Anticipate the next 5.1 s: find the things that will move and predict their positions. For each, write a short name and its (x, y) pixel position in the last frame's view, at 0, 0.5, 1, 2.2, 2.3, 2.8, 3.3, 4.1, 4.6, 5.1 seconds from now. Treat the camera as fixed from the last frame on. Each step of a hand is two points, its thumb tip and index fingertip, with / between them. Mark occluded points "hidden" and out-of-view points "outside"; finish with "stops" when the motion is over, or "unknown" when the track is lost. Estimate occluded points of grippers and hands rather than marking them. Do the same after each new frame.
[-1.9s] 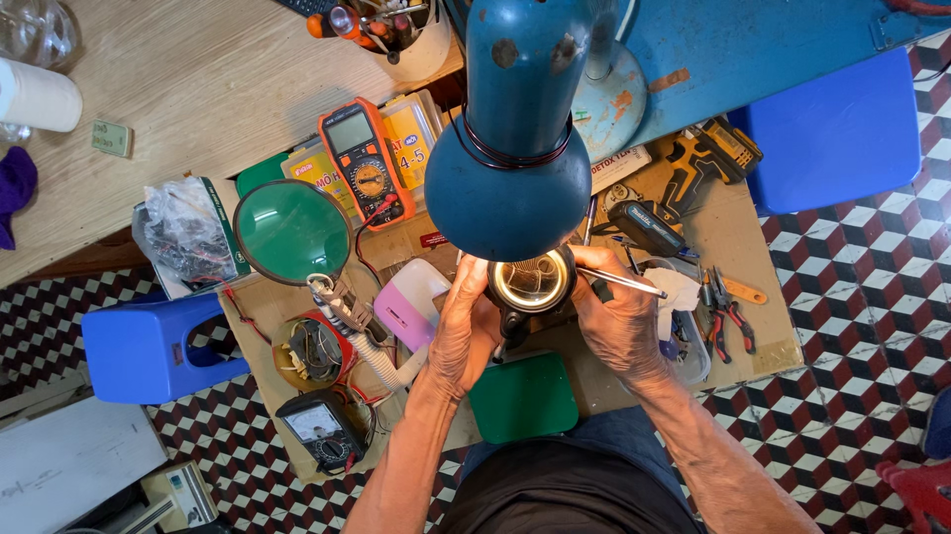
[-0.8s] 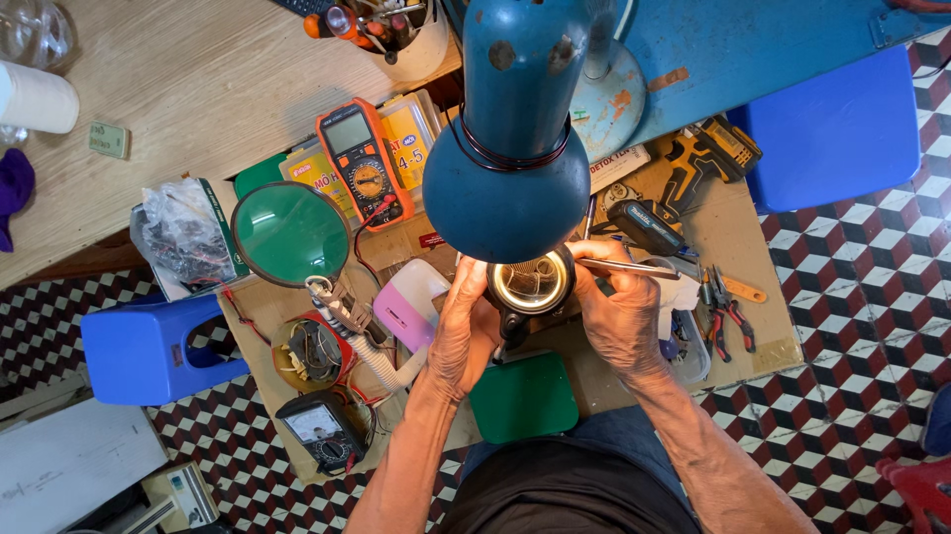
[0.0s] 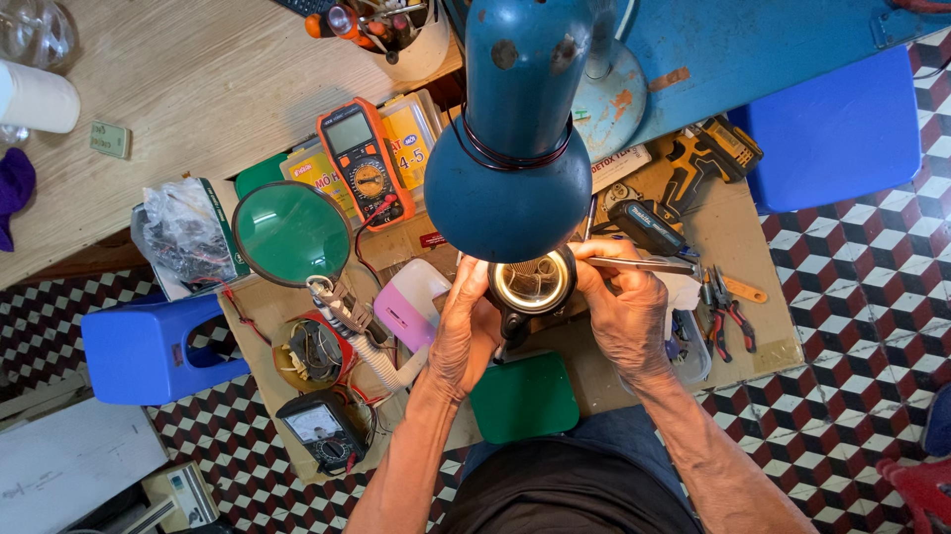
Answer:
copper-wound motor stator: (520, 282) (521, 282) (521, 284) (466, 290) (464, 291) (462, 297) (479, 308) (500, 315) (528, 299) (518, 278)
black lighted magnifier with clip stand: (530, 291) (530, 291) (530, 291) (549, 296) (540, 304) (548, 328) (822, 276) (749, 0) (731, 12) (731, 12)
metal tweezers: (635, 264) (636, 266) (655, 258) (661, 316) (629, 328) (625, 367) (906, 275) outside (608, 274) (568, 255)
left hand: (484, 263)/(502, 232) (487, 269)/(499, 229) (485, 282)/(493, 225) (427, 301)/(440, 242) (425, 303)/(438, 244) (418, 302)/(436, 246) (434, 317)/(452, 257) (458, 314)/(489, 279) (477, 301)/(504, 259) (467, 269)/(509, 232)
right hand: (570, 265)/(574, 252) (575, 267)/(578, 253) (607, 263)/(607, 250) (609, 319)/(594, 311) (577, 333)/(557, 324) (572, 366)/(565, 372) (826, 277)/(808, 296) outside (595, 286)/(575, 291) (554, 279)/(546, 277)

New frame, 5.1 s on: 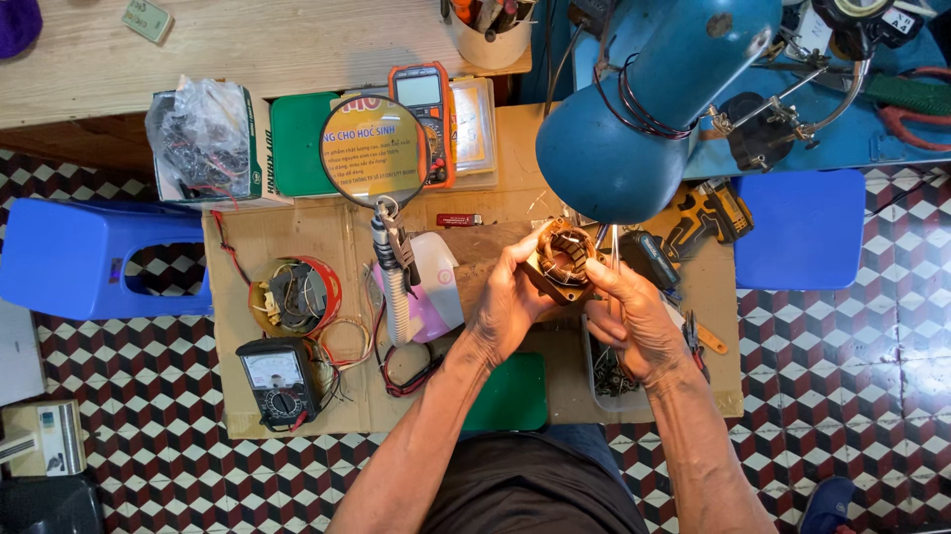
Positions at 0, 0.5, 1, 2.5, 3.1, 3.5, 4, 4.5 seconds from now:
copper-wound motor stator: (563, 260) (576, 248) (574, 243) hidden (613, 247) (609, 250) (603, 252) (599, 252)
left hand: (527, 237)/(562, 218) (549, 263)/(533, 235) (573, 265)/(571, 251) (601, 217)/(590, 200) (600, 224)/(588, 207) (600, 229)/(591, 218) (595, 236)/(587, 224) (589, 237)/(587, 222)
right hand: (599, 266)/(584, 267) (599, 267)/(589, 258) (589, 272)/(581, 245) (603, 242)/(594, 231) (599, 250)/(601, 230) (594, 257)/(600, 235) stops

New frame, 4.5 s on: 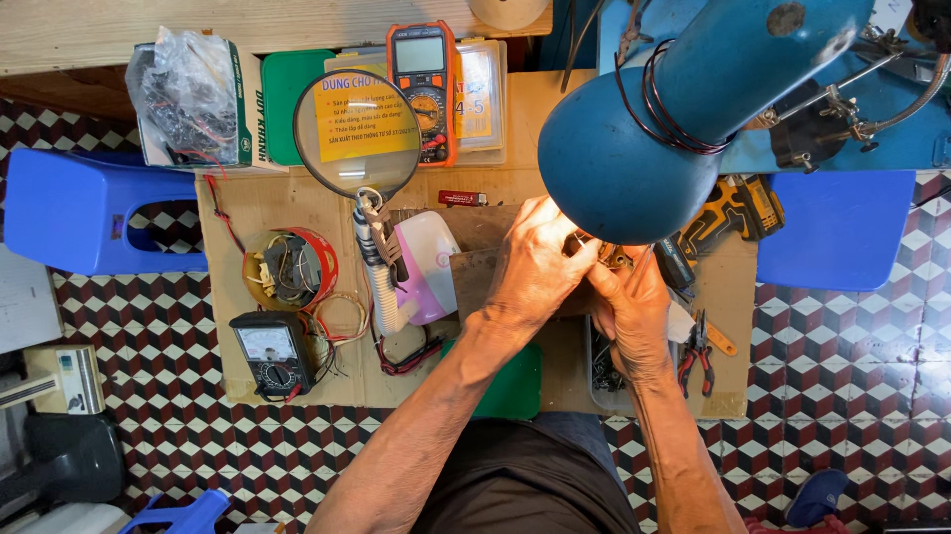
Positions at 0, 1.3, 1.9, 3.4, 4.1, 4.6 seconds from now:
copper-wound motor stator: (606, 254) (604, 260) (605, 261) (562, 257) (529, 250) (526, 251)
metal tweezers: hidden hidden hidden (615, 249) (770, 384) (876, 367)
left hand: (596, 237)/(596, 220) (595, 243)/(587, 235) (589, 245)/(580, 240) (543, 262)/(570, 238) (513, 254)/(531, 230) (512, 253)/(531, 231)
right hand: (595, 266)/(603, 231) (592, 274)/(602, 242) (594, 274)/(601, 244) (607, 267)/(587, 267) (746, 375)/(709, 370) (821, 348)/(789, 350)

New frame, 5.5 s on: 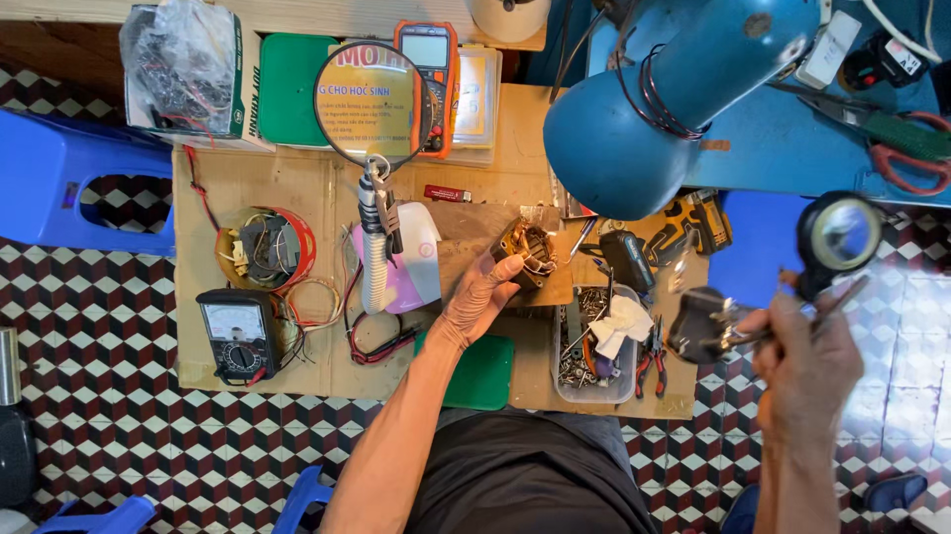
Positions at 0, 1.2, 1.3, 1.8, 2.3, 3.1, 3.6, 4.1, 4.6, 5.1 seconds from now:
copper-wound motor stator: (526, 252) (515, 237) (520, 239) (483, 206) (513, 201) (534, 216) stops
black lighted magnifier with clip stand: (795, 277) (559, 271) (585, 278) (574, 281) (558, 255) (569, 237) stops
metal tweezers: (837, 306) (602, 320) (632, 337) (597, 334) (586, 308) (575, 303) (577, 300) (578, 306) stops
left hand: (515, 262)/(523, 237) (514, 247)/(525, 229) (510, 243)/(522, 230) (470, 211)/(477, 194) (512, 227)/(521, 196) (521, 213)/(551, 208) (530, 214)/(558, 209) (530, 218)/(559, 212) (525, 223)/(548, 216) (525, 226)/(550, 224)
right hand: (779, 299)/(780, 283) (569, 320)/(565, 295) (597, 332)/(592, 308) (562, 317)/(563, 303) (552, 301)/(546, 297) (552, 292)/(540, 298) (551, 287)/(544, 291) (552, 292)/(549, 291) (553, 290)/(552, 286) (554, 291)/(553, 284)

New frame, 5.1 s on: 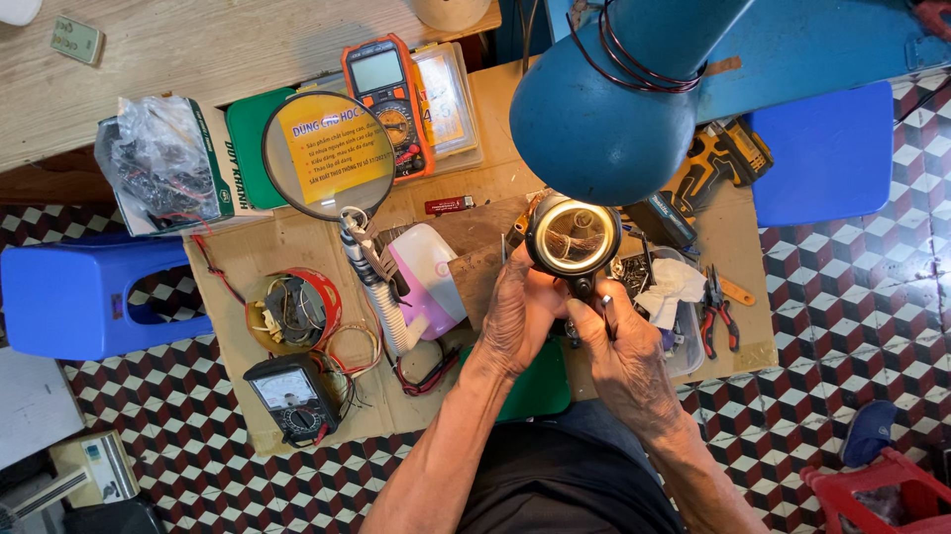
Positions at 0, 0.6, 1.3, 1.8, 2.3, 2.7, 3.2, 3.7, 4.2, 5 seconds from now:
metal tweezers: (609, 319) (607, 319) (619, 332) (795, 310) (696, 292) (645, 305) (717, 282) (676, 271) (665, 275) (661, 266)
right hand: (578, 307)/(576, 297) (577, 307)/(577, 298) (585, 319)/(583, 290) (827, 278)/(758, 279) (656, 290)/(666, 272) (607, 293)/(619, 278) (662, 271)/(679, 252) (615, 255)/(625, 237) (605, 256)/(615, 233) (604, 250)/(609, 229)

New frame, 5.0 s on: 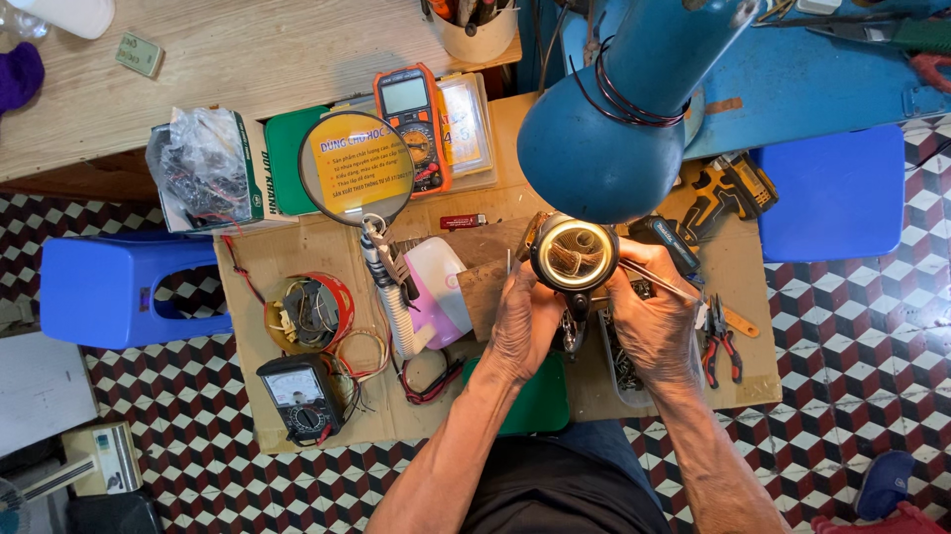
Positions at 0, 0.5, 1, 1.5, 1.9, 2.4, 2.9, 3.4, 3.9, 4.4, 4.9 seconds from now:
metal tweezers: (657, 280) (659, 281) (659, 281) (658, 281) (659, 283) (661, 284) (665, 286) (667, 295) (666, 297) (667, 296) (658, 289)
left hand: (529, 259)/(557, 235) (532, 258)/(556, 233) (533, 261)/(556, 235) (531, 263)/(557, 235) (532, 264)/(561, 251) (532, 262)/(561, 252) (532, 263)/(558, 257) (538, 269)/(561, 267) (539, 269)/(563, 263) (539, 266)/(561, 256) (536, 266)/(551, 237)

